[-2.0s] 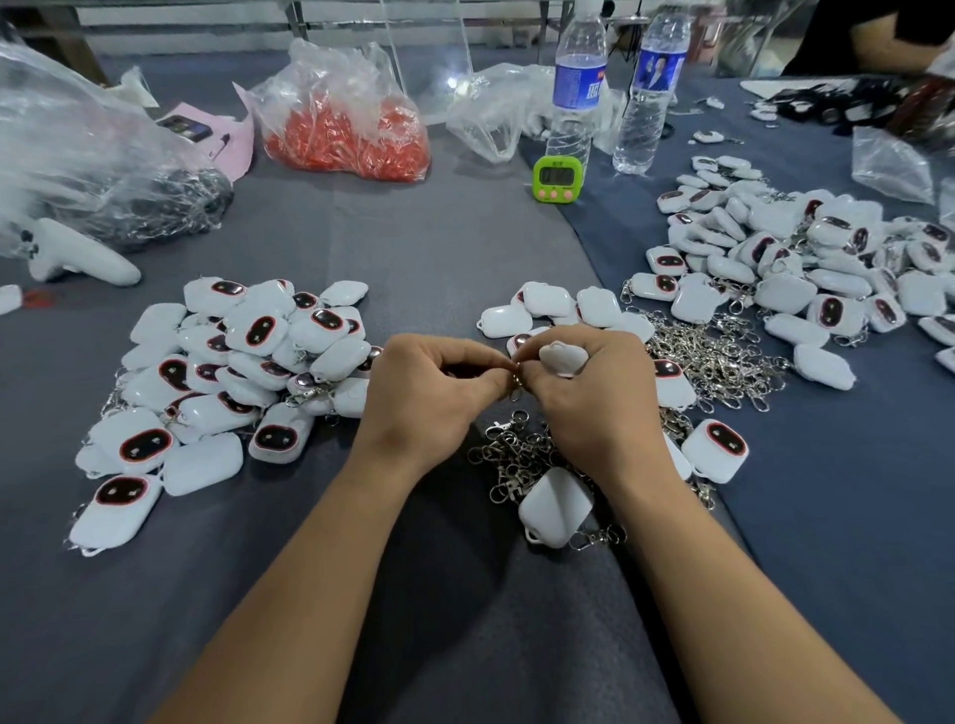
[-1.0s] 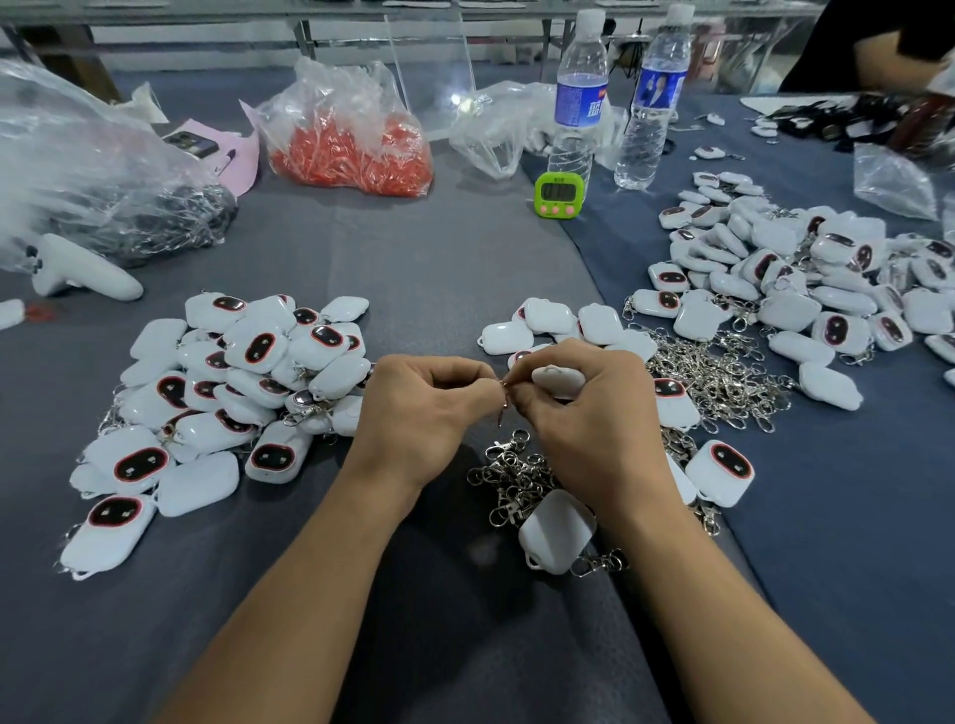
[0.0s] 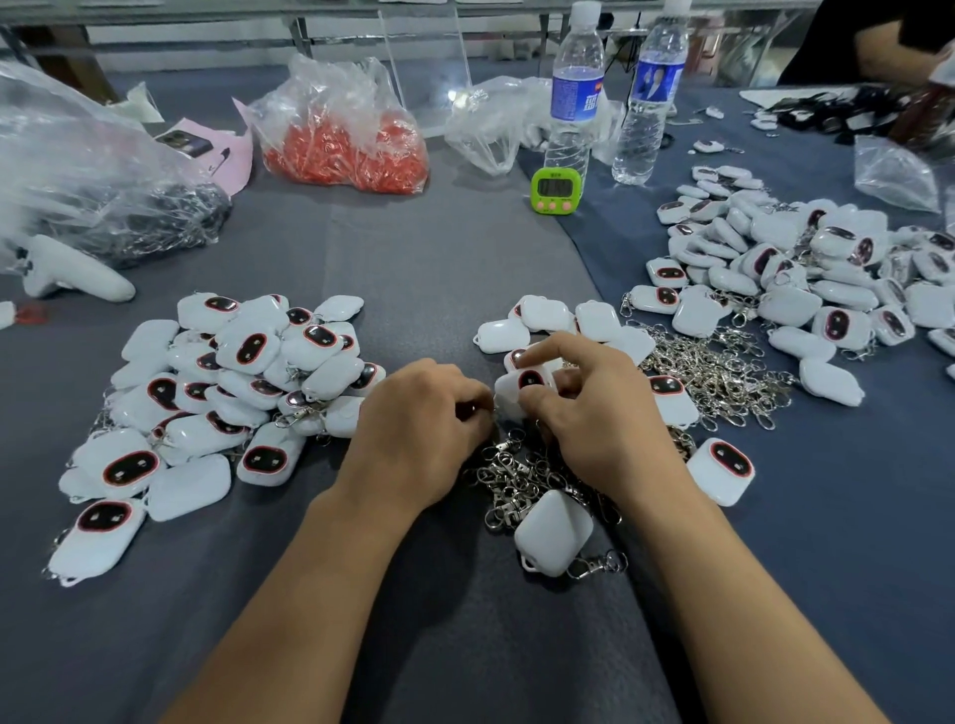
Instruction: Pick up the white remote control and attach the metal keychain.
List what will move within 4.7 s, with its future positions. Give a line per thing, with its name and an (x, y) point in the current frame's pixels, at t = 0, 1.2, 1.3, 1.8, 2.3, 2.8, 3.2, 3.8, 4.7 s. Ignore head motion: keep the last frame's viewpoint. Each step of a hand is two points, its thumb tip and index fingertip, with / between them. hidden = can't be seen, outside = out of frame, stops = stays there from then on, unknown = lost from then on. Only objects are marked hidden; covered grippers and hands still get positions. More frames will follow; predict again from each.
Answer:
white remote control: (524, 390) (535, 389) (533, 386) (537, 369) (546, 363) (537, 370) (534, 370) (536, 369) (376, 368)
white remote control: (516, 360) (516, 360) (516, 360) hidden hidden hidden hidden hidden (520, 382)
metal keychain clasp: (494, 412) (504, 403) (503, 406) (505, 379) (508, 375) (505, 385) (506, 390) (510, 388) hidden
left hand: (491, 406)/(495, 406) (512, 404)/(511, 400) (508, 405)/(505, 402) (510, 378)/(520, 376) (518, 366)/(534, 371) (509, 385)/(503, 403) (503, 400)/(493, 422) (509, 400)/(493, 425) (306, 373)/(328, 368)
right hand: (524, 391)/(518, 371) (539, 378)/(525, 365) (537, 379)/(524, 365) (543, 363)/(530, 346) (550, 357)/(536, 341) (549, 359)/(533, 345) (542, 359)/(527, 345) (548, 357)/(530, 343) (535, 404)/(505, 374)

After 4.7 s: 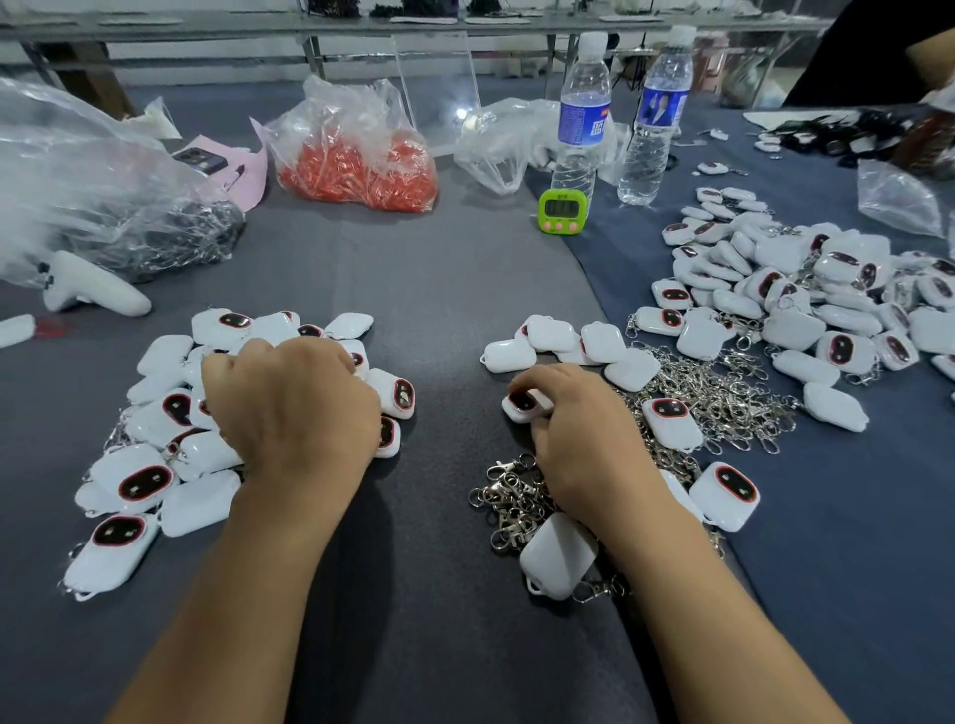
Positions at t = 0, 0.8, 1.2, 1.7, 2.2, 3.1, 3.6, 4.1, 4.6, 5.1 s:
white remote control: (527, 403) (568, 372) (556, 401) (575, 391) (574, 394) (565, 406) (557, 430) (552, 396) (544, 422) (565, 408)
metal keychain clasp: hidden (543, 418) (523, 401) (522, 390) (521, 401) (521, 424) (504, 414) (531, 435) (518, 442) (537, 414)
left hand: (317, 391)/(339, 386) (549, 416)/(547, 422) (520, 388)/(527, 393) (519, 388)/(521, 384) (516, 399)/(520, 390) (516, 435)/(523, 429) (497, 415)/(481, 415) (532, 438)/(529, 425) (523, 432)/(520, 428) (536, 410)/(540, 397)
right hand: (541, 424)/(512, 394) (560, 378)/(579, 372) (529, 421)/(509, 383) (522, 395)/(518, 397) (527, 398)/(519, 392) (514, 430)/(507, 427) (546, 450)/(502, 445) (540, 401)/(539, 386) (541, 424)/(527, 419) (558, 407)/(539, 400)

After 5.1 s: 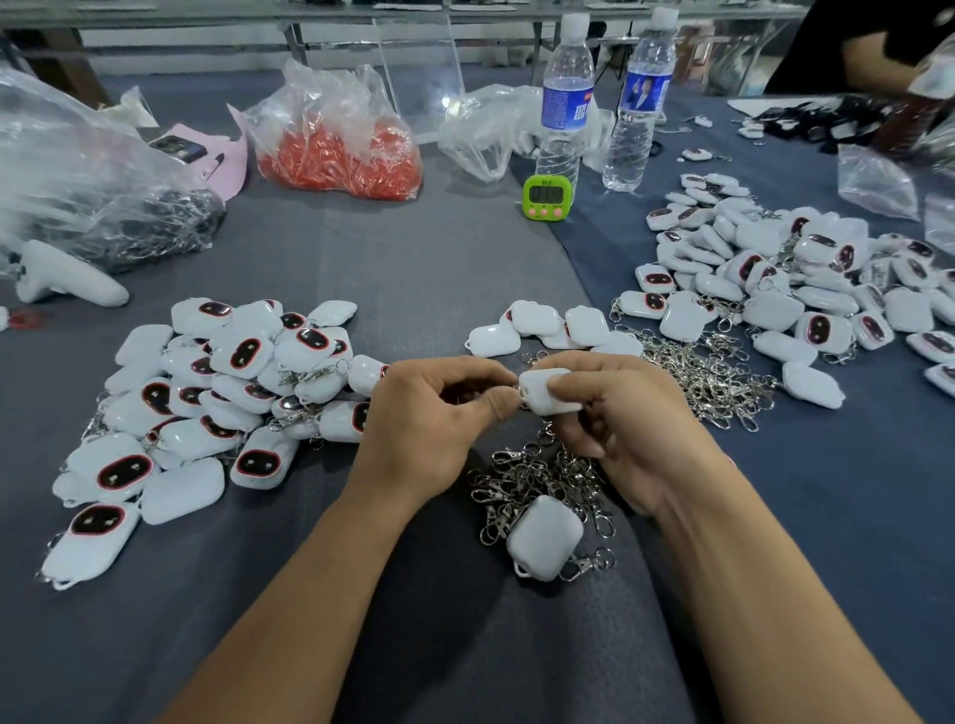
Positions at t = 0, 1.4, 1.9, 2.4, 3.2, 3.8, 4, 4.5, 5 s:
white remote control: (548, 390) (541, 378) (544, 373) (522, 382) (527, 367) (324, 376) (321, 376) stops
white remote control: (663, 401) (663, 401) (663, 401) (663, 401) (663, 401) (624, 381) (613, 376) (590, 364) (563, 365)
metal keychain clasp: (519, 396) (508, 389) (517, 397) (506, 388) (489, 374) hidden hidden hidden hidden
left hand: (518, 392)/(522, 378) (511, 390)/(522, 391) (523, 387)/(529, 385) (476, 417)/(471, 431) (475, 384)/(470, 405) (278, 346)/(301, 344) (413, 358)/(433, 342) (548, 433)/(567, 437) (540, 439)/(553, 455)
right hand: (541, 389)/(521, 381) (535, 382)/(518, 369) (538, 374)/(524, 360) (516, 386)/(504, 374) (523, 372)/(506, 354) (594, 403)/(588, 348) (611, 402)/(607, 357) (600, 375)/(557, 339) (544, 396)/(545, 331)

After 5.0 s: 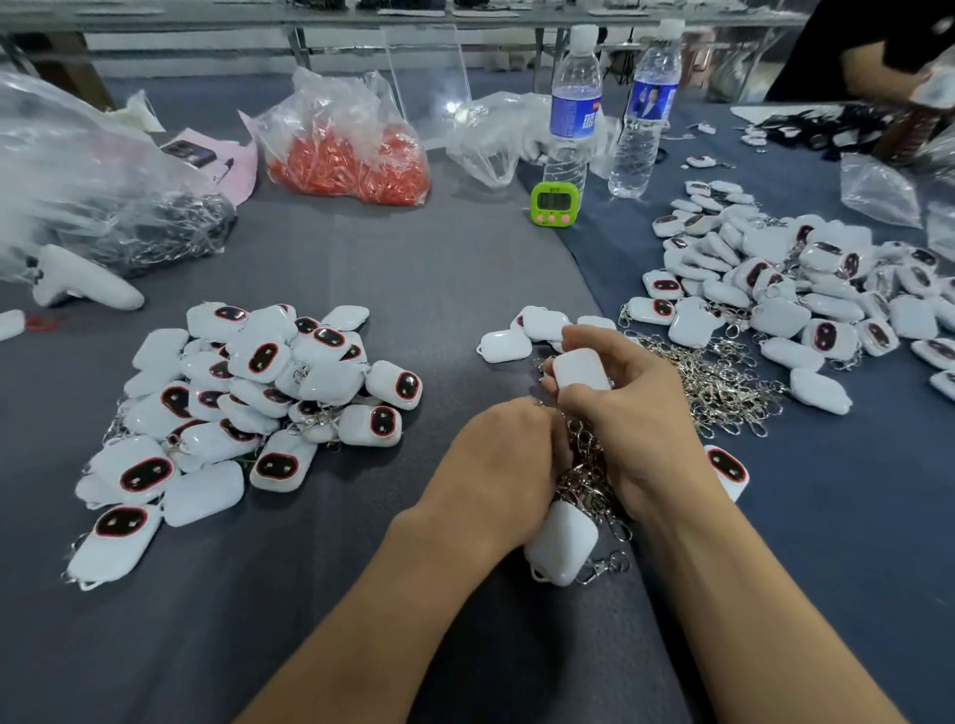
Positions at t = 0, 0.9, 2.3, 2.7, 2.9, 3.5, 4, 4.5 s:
white remote control: (580, 372) (562, 391) (574, 391) (573, 388) (573, 389) (566, 392) (573, 396) (578, 391)
metal keychain clasp: hidden (510, 389) (524, 389) (509, 390) (515, 397) (518, 409) stops
left hand: (553, 443)/(566, 460) (510, 358)/(523, 384) (528, 388)/(525, 378) (506, 387)/(515, 380) (513, 396)/(521, 386) (515, 412)/(523, 395) (513, 425)/(525, 407) (508, 422)/(521, 417)
right hand: (558, 401)/(558, 337) (507, 410)/(505, 407) (527, 395)/(525, 390) (515, 382)/(512, 388) (523, 393)/(519, 396) (525, 390)/(513, 380) (526, 404)/(515, 403) (519, 399)/(513, 394)

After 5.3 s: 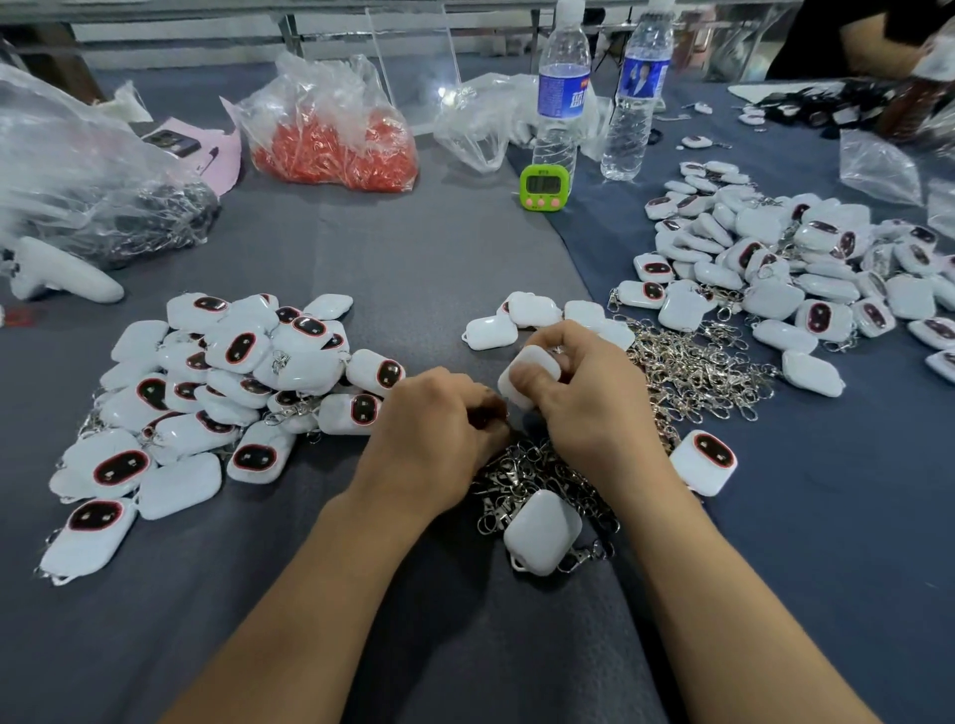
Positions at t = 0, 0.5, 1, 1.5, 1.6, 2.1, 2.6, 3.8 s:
white remote control: (528, 376) (524, 389) (533, 396) (534, 384) (538, 382) (541, 373) (544, 360) (541, 360)
metal keychain clasp: (506, 417) (504, 417) (507, 420) (505, 399) (511, 396) (519, 400) (521, 389) (505, 373)
left hand: (507, 419)/(509, 405) (504, 420)/(519, 405) (507, 419)/(514, 411) (496, 405)/(501, 406) (502, 396)/(513, 389) (522, 375)/(521, 376) (520, 360)/(525, 346) (509, 381)/(501, 355)
right hand: (517, 366)/(525, 357) (515, 379)/(526, 373) (529, 381)/(536, 373) (532, 374)/(549, 372) (539, 371)/(553, 369) (533, 361)/(553, 357) (537, 350)/(570, 356) (535, 349)/(544, 348)

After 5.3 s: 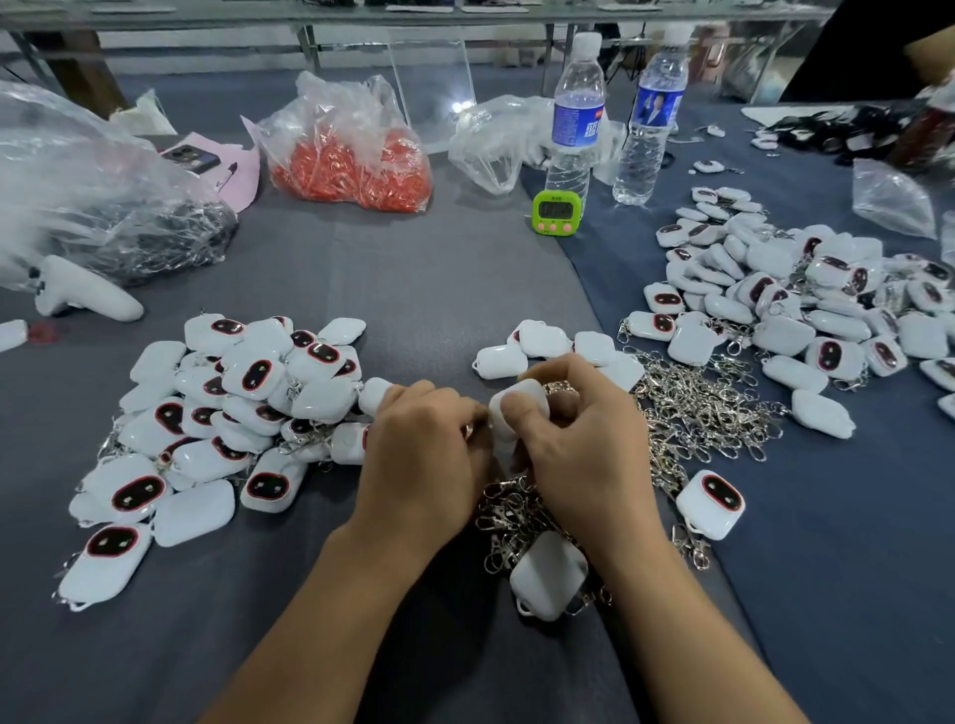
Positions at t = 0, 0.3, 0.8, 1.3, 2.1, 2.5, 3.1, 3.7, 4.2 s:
white remote control: (516, 409) (410, 413) (368, 418) stops
white remote control: (621, 370) (621, 370) (599, 396) (601, 404) (577, 415) (562, 422) (563, 428) (564, 411) (570, 411)
metal keychain clasp: (477, 427) (373, 392) hidden hidden hidden hidden hidden hidden hidden
metal keychain clasp: hidden hidden hidden (549, 443) (505, 400) (520, 420) (520, 415) (508, 410) (516, 419)
left hand: (484, 433)/(481, 438) (359, 392)/(388, 386) (560, 463)/(551, 412) (547, 428)/(538, 428) (486, 370)/(508, 392) (497, 406)/(493, 400) (531, 414)/(523, 401) (519, 409)/(515, 401) (515, 425)/(517, 418)
right hand: (513, 401)/(520, 397) (554, 395)/(537, 388) (596, 416)/(582, 376) (578, 410)/(586, 373) (493, 424)/(495, 418) (518, 413)/(521, 389) (517, 413)/(516, 412) (513, 410)/(507, 403) (518, 411)/(506, 405)

